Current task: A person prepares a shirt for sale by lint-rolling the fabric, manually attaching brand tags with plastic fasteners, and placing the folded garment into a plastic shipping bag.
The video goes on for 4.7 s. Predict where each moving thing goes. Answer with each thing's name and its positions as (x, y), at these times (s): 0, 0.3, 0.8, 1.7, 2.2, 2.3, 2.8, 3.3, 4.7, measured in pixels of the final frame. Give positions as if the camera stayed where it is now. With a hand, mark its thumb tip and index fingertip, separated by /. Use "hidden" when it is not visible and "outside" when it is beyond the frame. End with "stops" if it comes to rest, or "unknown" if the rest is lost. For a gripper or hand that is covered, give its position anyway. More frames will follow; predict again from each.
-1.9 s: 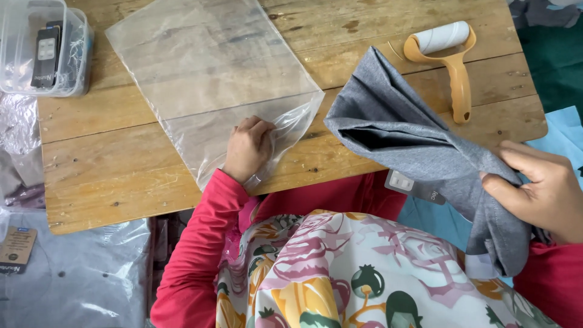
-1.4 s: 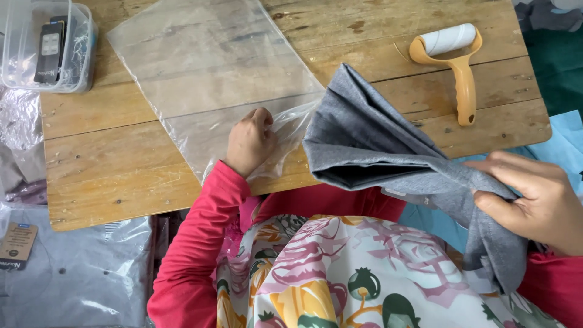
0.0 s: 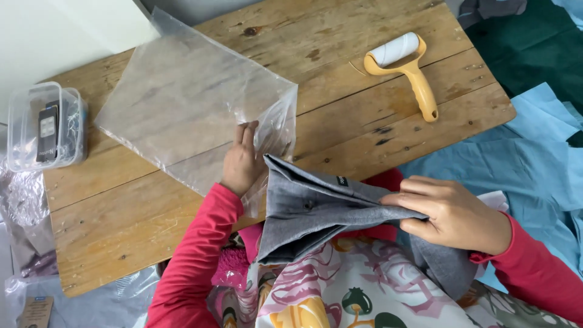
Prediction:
folded gray shirt with white collar: (360, 208) (350, 204) (359, 197) (380, 186) (361, 174) (363, 171) (301, 136) (296, 115) (293, 129)
clear plastic zip bag: (205, 108) (217, 118) (244, 113) (292, 122) (304, 130) (309, 124) (286, 110) (276, 90) (297, 129)
left hand: (255, 157)/(257, 125) (270, 155)/(262, 132) (269, 172)/(284, 148) (292, 177)/(305, 139) (340, 156)/(348, 122) (358, 163)/(366, 127) (372, 133)/(368, 112) (325, 187)/(289, 169) (319, 219)/(315, 223)
right hand: (400, 215)/(383, 202) (389, 208)/(375, 193) (394, 202)/(382, 188) (424, 196)/(415, 188) (389, 188)/(395, 190) (376, 177)/(386, 182) (333, 157)/(338, 156) (320, 112)/(321, 95) (319, 137)/(296, 116)

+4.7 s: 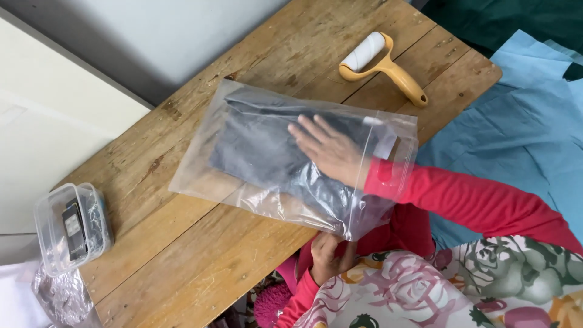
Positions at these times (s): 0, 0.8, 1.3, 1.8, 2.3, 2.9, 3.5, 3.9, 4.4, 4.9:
folded gray shirt with white collar: (296, 155) (288, 149) (290, 146) (286, 153) (285, 165) (289, 162) (279, 157) (262, 153) (252, 157) (252, 157)
clear plastic zip bag: (301, 155) (294, 151) (295, 149) (292, 150) (291, 157) (290, 155) (291, 157) (290, 158) (274, 162) (276, 165)
left hand: (349, 234)/(346, 239) (205, 179)/(167, 180) (213, 181)/(188, 168) (206, 182)/(176, 175) (203, 182)/(181, 173) (204, 182)/(176, 176) (200, 187)/(169, 183) (210, 194)/(186, 186) (194, 192)/(149, 186) (343, 262)/(318, 215)
right hand: (323, 154)/(296, 142) (296, 166)/(290, 161) (312, 141)/(305, 131) (278, 158)/(262, 132) (262, 152)/(250, 138) (225, 131)/(223, 104) (319, 202)/(293, 162) (286, 184)/(270, 155) (340, 185)/(329, 148) (335, 202)/(319, 164)

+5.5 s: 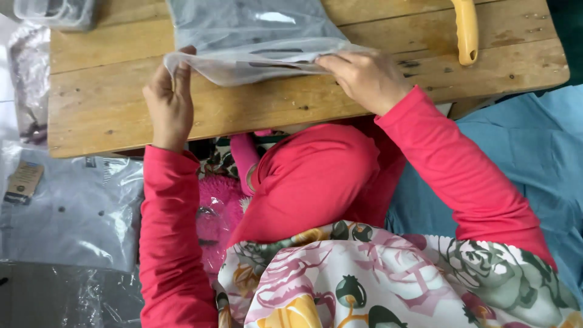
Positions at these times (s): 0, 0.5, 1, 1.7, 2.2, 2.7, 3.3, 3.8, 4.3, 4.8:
folded gray shirt with white collar: (251, 23) (236, 5) (232, 22) (240, 10) (246, 16) (246, 16) (233, 12) outside outside (239, 0)
clear plastic zip bag: (255, 36) (236, 7) (240, 29) (255, 44) (259, 42) (259, 40) (254, 41) (262, 21) (265, 15) (262, 24)
left hand: (183, 60)/(191, 51) (126, 28)/(144, 35) (144, 46)/(158, 59) (175, 53)/(195, 31) (278, 89)/(307, 55) (252, 113)/(270, 60) (250, 84)/(250, 53) (211, 36)/(218, 20) (213, 34)/(219, 19) (224, 55)/(226, 35)
right hand: (333, 63)/(317, 61) (320, 31)/(324, 30) (294, 95)/(301, 69) (328, 87)/(329, 83) (319, 89)/(322, 59) (296, 114)/(294, 102) (302, 57)/(289, 55) (269, 78)/(250, 66) (255, 56)/(247, 46) (241, 83)/(247, 89)

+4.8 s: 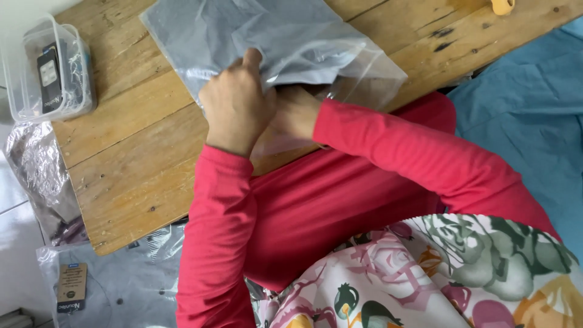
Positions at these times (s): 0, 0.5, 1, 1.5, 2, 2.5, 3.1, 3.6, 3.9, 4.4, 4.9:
folded gray shirt with white collar: (246, 32) (257, 60) stops
clear plastic zip bag: (264, 47) (266, 71) (268, 79) (268, 79) (267, 90) stops
left hand: (259, 94)/(256, 73) (265, 140)/(246, 90) (274, 153)/(250, 108) (270, 211)/(253, 159) (244, 198)/(258, 187) (256, 185)/(252, 177) (245, 180)/(244, 175) (256, 167)/(257, 168) (250, 171)/(257, 169) (261, 167)/(265, 165) (256, 163)/(260, 163)
right hand: (269, 114)/(275, 118) (378, 88)/(364, 52) (317, 90)/(293, 59) (365, 129)/(342, 78) (392, 117)/(383, 109) (395, 97)/(389, 93) (391, 86)/(391, 86) (375, 98)/(374, 99) (377, 97)/(373, 99) (354, 107)/(350, 112) (342, 108)/(344, 111)

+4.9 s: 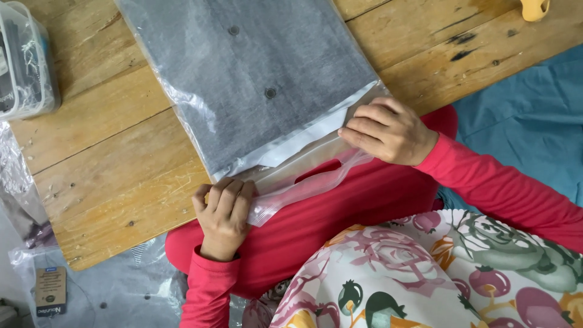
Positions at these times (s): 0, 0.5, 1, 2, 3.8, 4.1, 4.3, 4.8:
folded gray shirt with white collar: (248, 66) (248, 66) (248, 66) (248, 66) (115, 326) (68, 298) (108, 290) (114, 277)
clear plastic zip bag: (262, 89) (263, 89) (264, 89) (271, 87) (95, 293) (44, 296) (114, 281) (117, 270)
left hand: (245, 188)/(250, 185) (244, 191)/(252, 187) (246, 189)/(254, 184) (247, 191)/(255, 184) outside outside outside (76, 279)/(48, 289)
right hand: (345, 131)/(347, 132) (335, 136)/(331, 142) (320, 148)/(316, 145) (292, 163)/(295, 164) unknown

